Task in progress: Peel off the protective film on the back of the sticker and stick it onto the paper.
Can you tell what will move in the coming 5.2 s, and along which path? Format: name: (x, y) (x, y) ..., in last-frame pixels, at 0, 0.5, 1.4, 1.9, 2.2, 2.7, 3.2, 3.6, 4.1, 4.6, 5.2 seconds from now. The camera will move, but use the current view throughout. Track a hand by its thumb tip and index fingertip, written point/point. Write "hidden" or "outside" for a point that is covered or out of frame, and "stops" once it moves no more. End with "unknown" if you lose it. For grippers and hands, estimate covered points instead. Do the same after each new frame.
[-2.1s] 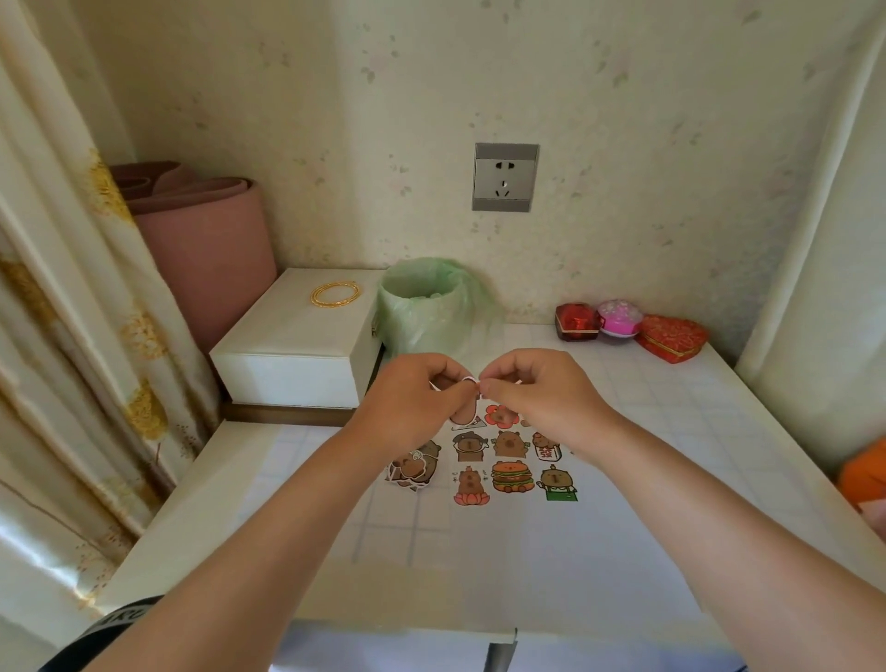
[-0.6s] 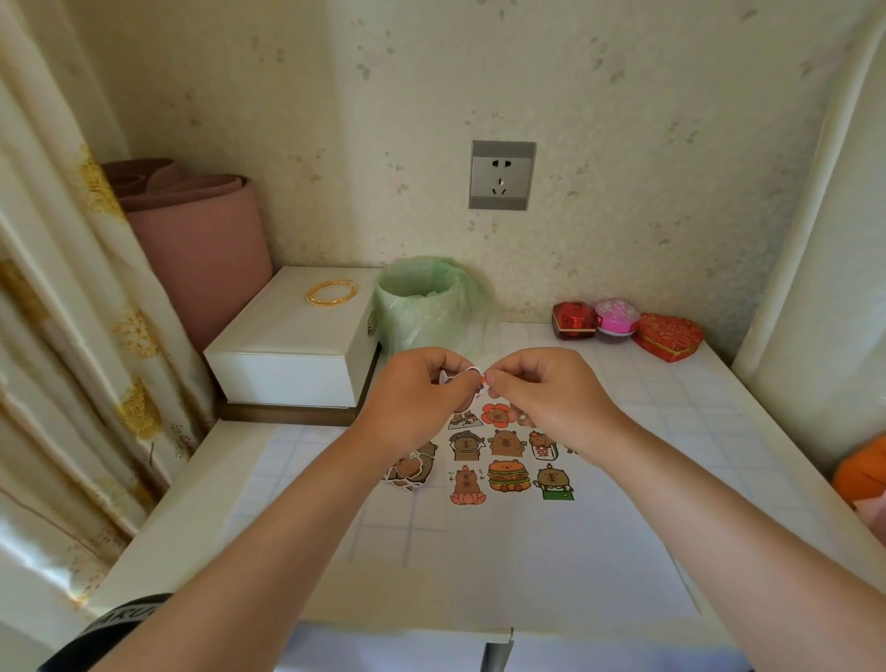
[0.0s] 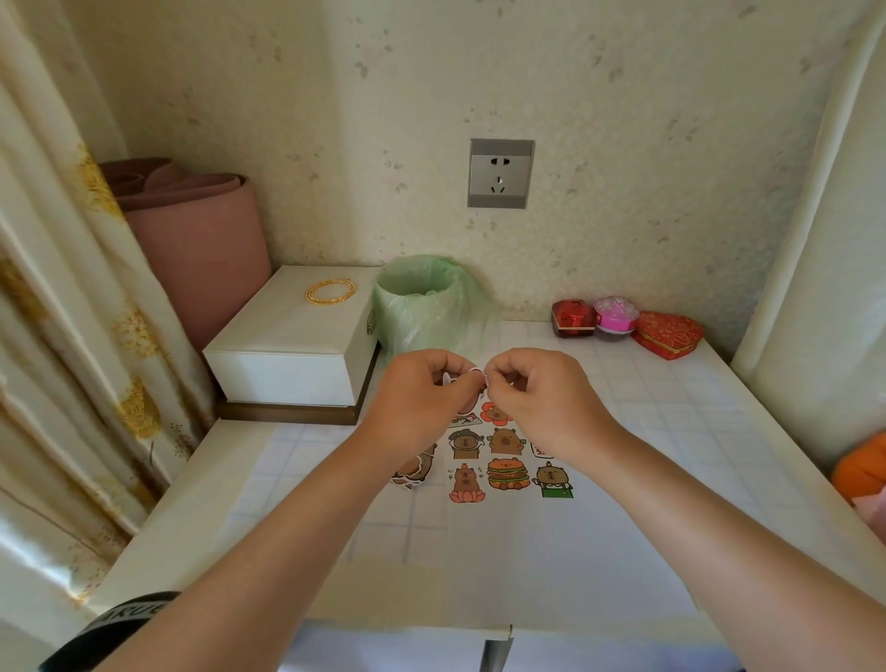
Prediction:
plain brown capybara sticker: (469, 388) (467, 381) (466, 382) (453, 373) (427, 371) (354, 324) (357, 323) (414, 349) (464, 364) (494, 402) (552, 425)
left hand: (479, 373)/(484, 384) (479, 367)/(463, 356) (481, 365)/(477, 383) (450, 364)/(464, 373) (428, 363)/(434, 373) (336, 336)/(348, 351) (338, 341)/(352, 359) (397, 358)/(405, 368) (453, 355)/(459, 383) (482, 373)/(487, 383) (535, 395)/(540, 409)
right hand: (491, 376)/(479, 389) (495, 368)/(482, 383) (487, 362)/(482, 380) (464, 359)/(457, 364) (440, 359)/(430, 365) (399, 277)/(388, 285) (407, 271)/(401, 274) (418, 370)/(414, 353) (469, 363)/(472, 367) (498, 389)/(495, 392) (555, 415)/(552, 412)

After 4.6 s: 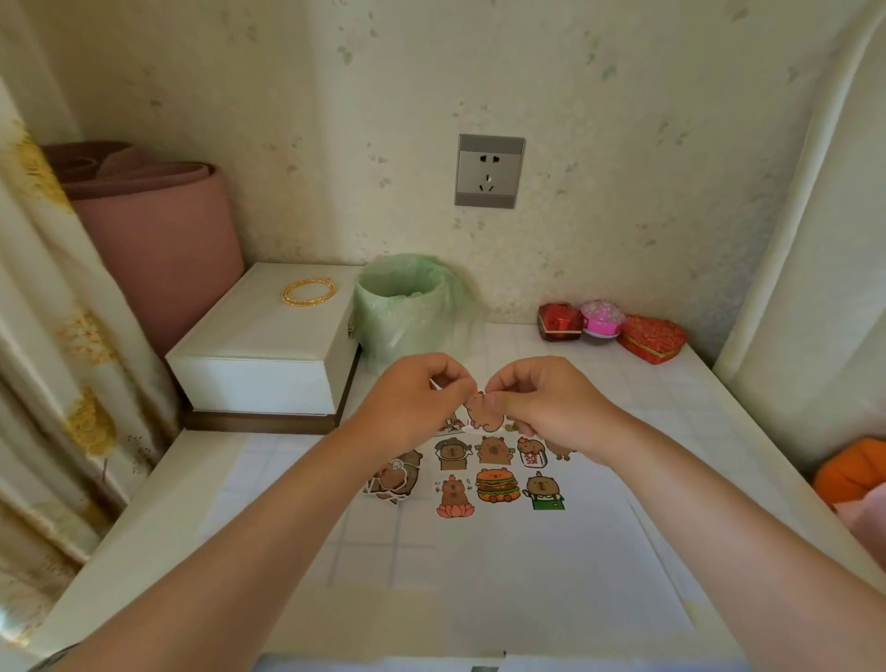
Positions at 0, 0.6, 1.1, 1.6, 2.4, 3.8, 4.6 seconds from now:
plain brown capybara sticker: (485, 412) (544, 434) (597, 473) (585, 480) (582, 480) (586, 485) (590, 485)
left hand: (472, 380)/(477, 392) (527, 403)/(531, 418) (551, 458)/(545, 443) (561, 507)/(549, 448) (564, 509)/(560, 440) (579, 538)/(563, 511) (589, 527)/(582, 465)
right hand: (488, 397)/(486, 401) (546, 424)/(544, 422) (596, 461)/(595, 469) (572, 466)/(579, 472) (565, 471)/(579, 473) (626, 511)/(610, 524) (598, 473)/(588, 478)

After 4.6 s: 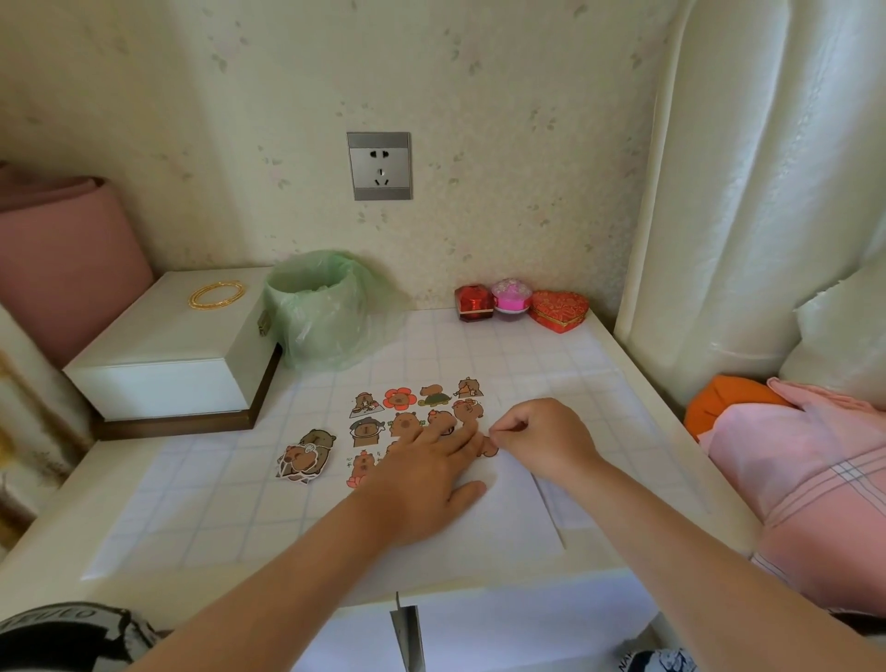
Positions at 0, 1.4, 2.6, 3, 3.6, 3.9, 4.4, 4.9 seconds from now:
plain brown capybara sticker: (486, 445) hidden (458, 415) stops
capybara sticker with small white figure: (299, 459) (299, 459) (289, 443) (288, 419) (305, 402) (322, 382) (320, 386) (313, 393)
white paper sheet with stickers: (446, 481) (446, 481) (415, 438) (420, 445) stops
left hand: (480, 481)/(482, 428) (432, 444)/(438, 442) (298, 453)/(298, 429) (299, 422)/(293, 413) (301, 395)/(306, 390) (321, 372)/(320, 369) (320, 367)/(323, 374) (313, 374)/(317, 378)
right hand: (496, 434)/(487, 439) (469, 430)/(466, 445) (340, 436)/(328, 402) (297, 417)/(289, 422) (311, 395)/(313, 390) (323, 371)/(327, 371) (329, 365)/(324, 373) (321, 371)/(316, 378)

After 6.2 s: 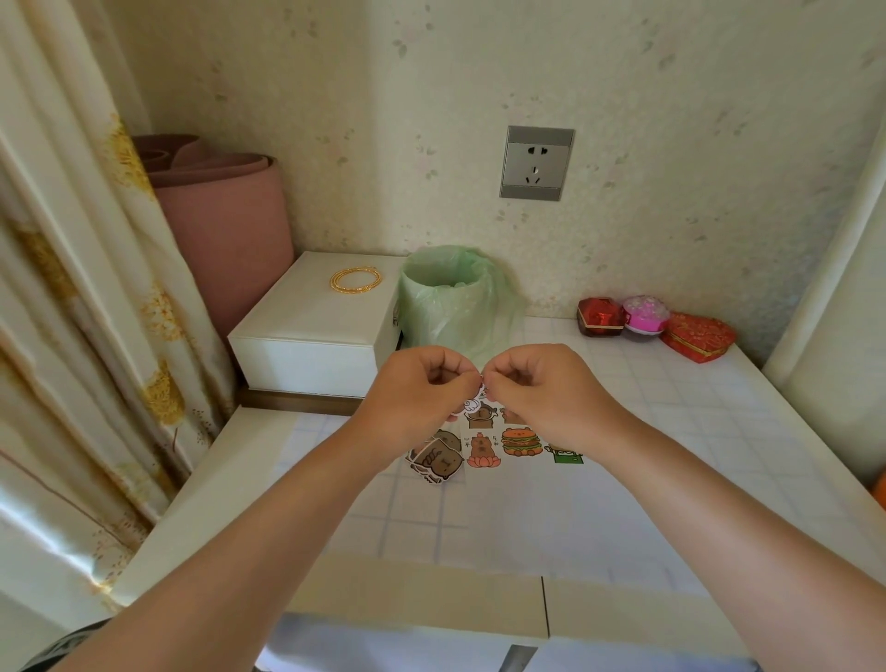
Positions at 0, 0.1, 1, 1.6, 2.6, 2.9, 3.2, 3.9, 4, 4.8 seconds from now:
capybara sticker with small white figure: (471, 396) (472, 397) (479, 387) (475, 376) (378, 322) (386, 330) (402, 331) (484, 404) (486, 406) (541, 387)
left hand: (475, 378)/(479, 382) (475, 380)/(481, 383) (479, 368)/(482, 378) (474, 364)/(464, 379) (356, 327)/(362, 354) (367, 332)/(373, 358) (386, 343)/(393, 356) (453, 370)/(450, 375) (469, 378)/(467, 380) (528, 359)/(529, 367)
right hand: (486, 377)/(480, 393) (487, 378)/(479, 392) (491, 370)/(483, 386) (477, 360)/(475, 372) (440, 244)/(438, 255) (459, 265)/(457, 273) (424, 327)/(412, 305) (490, 396)/(491, 398) (494, 397)/(494, 397) (547, 379)/(546, 370)

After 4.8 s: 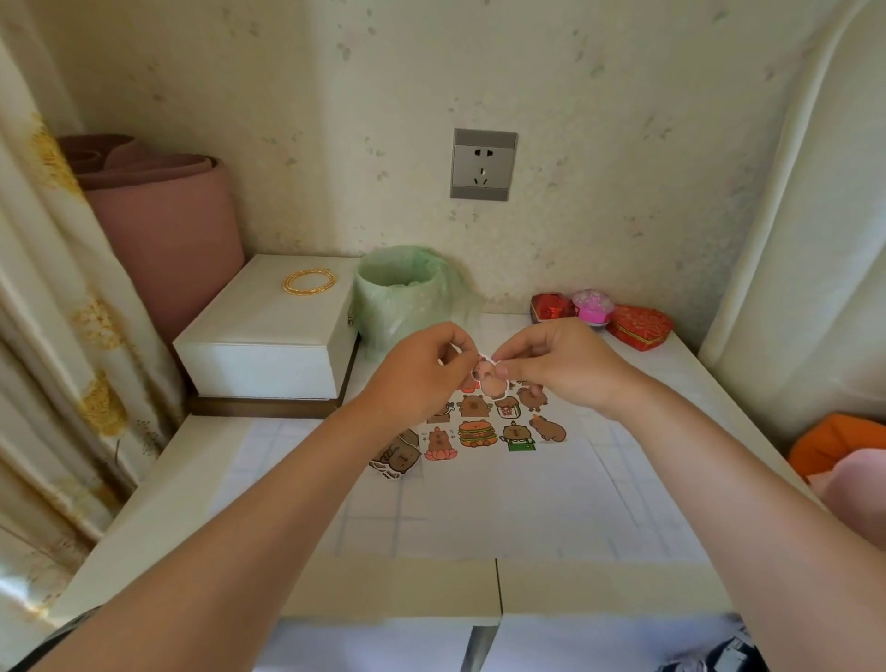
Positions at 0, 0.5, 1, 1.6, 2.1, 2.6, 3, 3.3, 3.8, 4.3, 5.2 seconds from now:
capybara sticker with small white figure: (490, 378) (502, 385) (493, 394) (456, 454) (441, 480) (442, 487) stops
left hand: (477, 352)/(477, 360) (493, 355)/(495, 361) (479, 363)/(487, 350) (414, 443)/(446, 419) (435, 515)/(435, 428) (436, 516)/(436, 427) (449, 489)/(440, 438) (450, 490)/(446, 433) (439, 497)/(445, 483) (434, 530)/(437, 493) (375, 420)/(390, 421)
right hand: (496, 370)/(494, 362) (501, 380)/(501, 369) (504, 383)/(500, 386) (463, 441)/(466, 448) (440, 465)/(451, 473) (436, 474)/(445, 478) (433, 478)/(449, 471) (430, 472)/(459, 453) (462, 502)/(446, 507) (465, 510)/(449, 504) (446, 457)/(435, 460)

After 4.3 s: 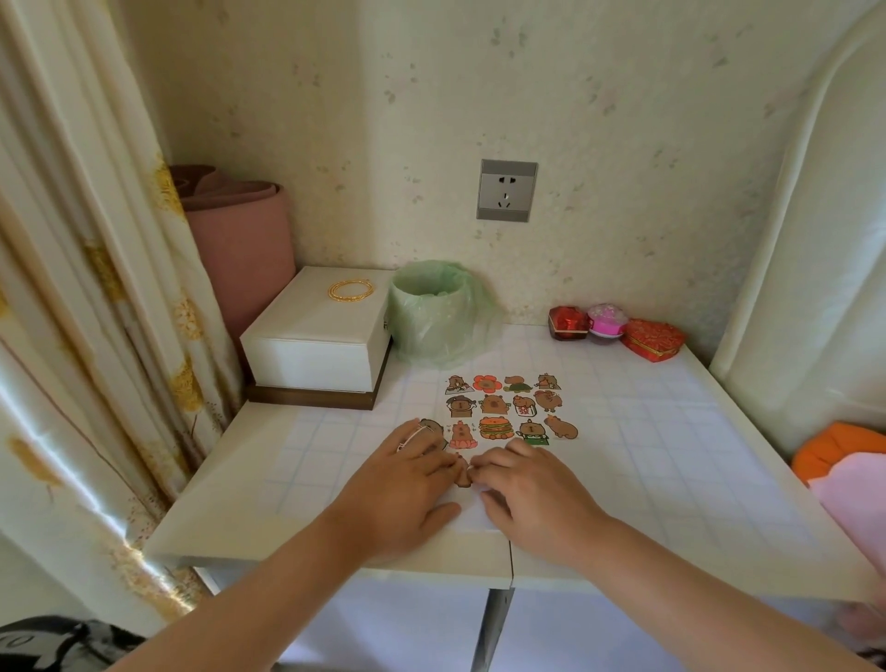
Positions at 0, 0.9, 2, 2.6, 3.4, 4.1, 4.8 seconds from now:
squarish brown capybara sticker: (428, 441) (428, 441) (425, 416) (442, 377) (448, 372) (444, 360) (442, 359)
left hand: (455, 505)/(459, 475) (407, 408)/(420, 409) (418, 415)/(418, 411) (443, 370)/(436, 369) (453, 361)/(453, 361) (453, 350)/(454, 350) (452, 350)/(456, 352)
right hand: (483, 489)/(469, 485) (468, 444)/(458, 446) (435, 397)/(417, 402) (453, 374)/(450, 374) (465, 359)/(459, 359) (456, 359)/(452, 365) (462, 349)/(459, 356)

